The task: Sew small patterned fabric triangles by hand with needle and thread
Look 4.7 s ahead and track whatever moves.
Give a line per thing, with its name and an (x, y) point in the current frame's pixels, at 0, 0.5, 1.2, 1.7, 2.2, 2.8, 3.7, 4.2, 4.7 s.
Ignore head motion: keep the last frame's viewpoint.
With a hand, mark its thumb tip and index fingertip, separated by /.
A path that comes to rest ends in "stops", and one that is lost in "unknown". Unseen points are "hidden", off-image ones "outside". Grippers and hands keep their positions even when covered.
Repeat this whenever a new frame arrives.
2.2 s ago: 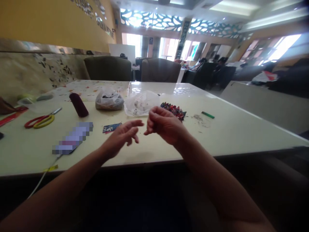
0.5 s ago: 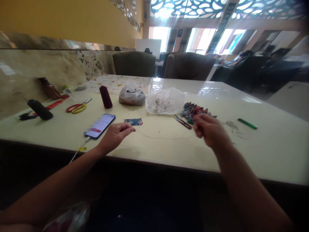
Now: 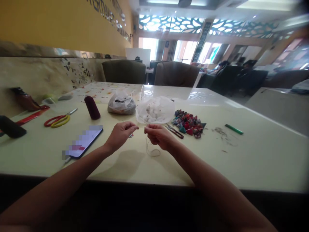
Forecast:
needle with thread: (147, 140) (152, 135) (151, 138) (151, 137) (151, 137) (164, 128) (149, 161) (194, 161) (179, 168)
left hand: (139, 127)/(138, 131) (141, 125)/(138, 128) (143, 128)/(141, 131) (142, 126)/(141, 128) (139, 125)/(137, 127) (114, 115)/(112, 117) unknown
right hand: (143, 128)/(147, 133) (150, 128)/(151, 133) (146, 131)/(148, 133) (150, 127)/(152, 130) (150, 126)/(151, 130) (171, 111)/(169, 115) (153, 144)/(150, 142) (207, 143)/(204, 143) (150, 131)/(148, 134)

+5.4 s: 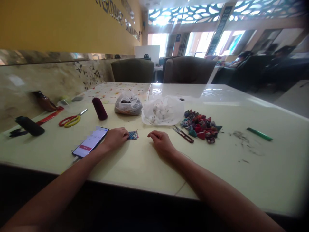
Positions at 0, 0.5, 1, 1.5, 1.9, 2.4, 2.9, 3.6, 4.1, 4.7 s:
left hand: (128, 136)/(128, 138) (127, 135)/(127, 136) (126, 128)/(126, 131) (128, 130)/(127, 133) (131, 137)/(131, 138) (132, 136)/(133, 137) (132, 135)/(133, 137) (130, 134)/(131, 135) (135, 136)/(134, 134) (133, 134)/(133, 135)

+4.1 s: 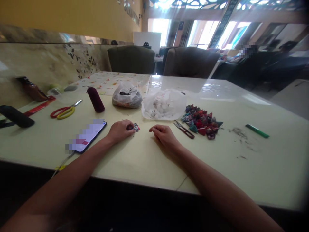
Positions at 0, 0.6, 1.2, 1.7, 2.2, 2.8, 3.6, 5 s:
needle with thread: (185, 179) (185, 179) (185, 178) (185, 179) (185, 179) (188, 177) (188, 173) (187, 166)
blue patterned fabric piece: (134, 128) (134, 127) (134, 128) (134, 128) (132, 120) (152, 124) (154, 121) (152, 126)
left hand: (134, 130)/(133, 129) (132, 128)/(132, 129) (132, 128)/(132, 128) (132, 127)/(132, 128) (132, 114)/(132, 117) (150, 117)/(153, 121) (152, 125)/(154, 125) (149, 124)/(147, 125)
right hand: (151, 129)/(150, 133) (151, 129)/(150, 133) (151, 130)/(149, 133) (151, 130)/(149, 133) (152, 127)/(150, 130) (156, 124)/(156, 127) (159, 119)/(158, 123) (155, 126)/(155, 130)

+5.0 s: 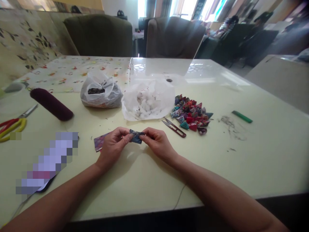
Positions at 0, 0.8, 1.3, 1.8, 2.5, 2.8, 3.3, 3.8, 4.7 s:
left hand: (133, 135)/(131, 135) (132, 135)/(129, 137) (133, 135)/(130, 129) (134, 137)/(132, 138) stops

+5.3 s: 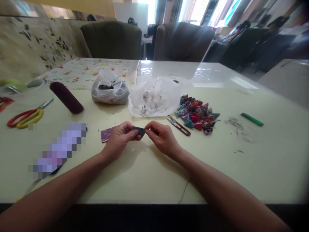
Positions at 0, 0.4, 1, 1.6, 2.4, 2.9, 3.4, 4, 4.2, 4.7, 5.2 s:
needle with thread: (187, 183) (187, 183) (187, 185) (187, 185) (188, 184) (184, 189) (142, 134) (142, 136) (141, 136) (138, 136) (142, 156)
blue patterned fabric piece: (140, 131) (138, 133) (138, 134) (136, 133) (138, 137) (135, 134) (134, 135) (136, 135) (136, 135) (135, 133) (126, 126)
left hand: (141, 129)/(136, 131) (142, 131)/(139, 132) (143, 133)/(142, 134) (140, 131)/(138, 131) (143, 133)/(141, 135) (141, 132)/(140, 132) (142, 134)/(139, 135) (143, 138)/(142, 137) (144, 138)/(142, 138) (141, 135)/(141, 136) (134, 126)/(134, 126)
right hand: (146, 131)/(147, 134) (145, 131)/(146, 134) (144, 131)/(146, 133) (144, 131)/(145, 133) (143, 132)/(144, 135) (144, 131)/(145, 133) (141, 136)/(142, 133) (143, 135)/(142, 138) (143, 135)/(141, 138) (144, 133)/(144, 136) (174, 106)/(178, 109)

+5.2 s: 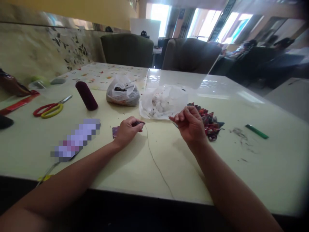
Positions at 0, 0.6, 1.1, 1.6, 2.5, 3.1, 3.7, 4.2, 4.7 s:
needle with thread: (151, 152) (170, 116) (165, 125) (151, 132) (152, 132) (154, 136) (156, 139) stops
blue patterned fabric piece: (138, 124) (130, 116) (129, 114) (146, 125) (145, 124) (146, 129) (150, 134) stops
left hand: (144, 124)/(144, 125) (139, 116)/(137, 117) (136, 114)/(134, 113) (148, 127)/(148, 127) (147, 127)/(146, 127) (149, 130)/(148, 130) (152, 136)/(156, 132) (151, 133)/(157, 131) (152, 135)/(157, 135)
right hand: (184, 109)/(187, 112) (214, 105)/(214, 108) (202, 104)/(204, 108) (152, 133)/(149, 134) (153, 138)/(155, 143) (156, 131)/(157, 131) (154, 131)/(158, 132) (157, 128)/(157, 131) (154, 132)/(156, 134)

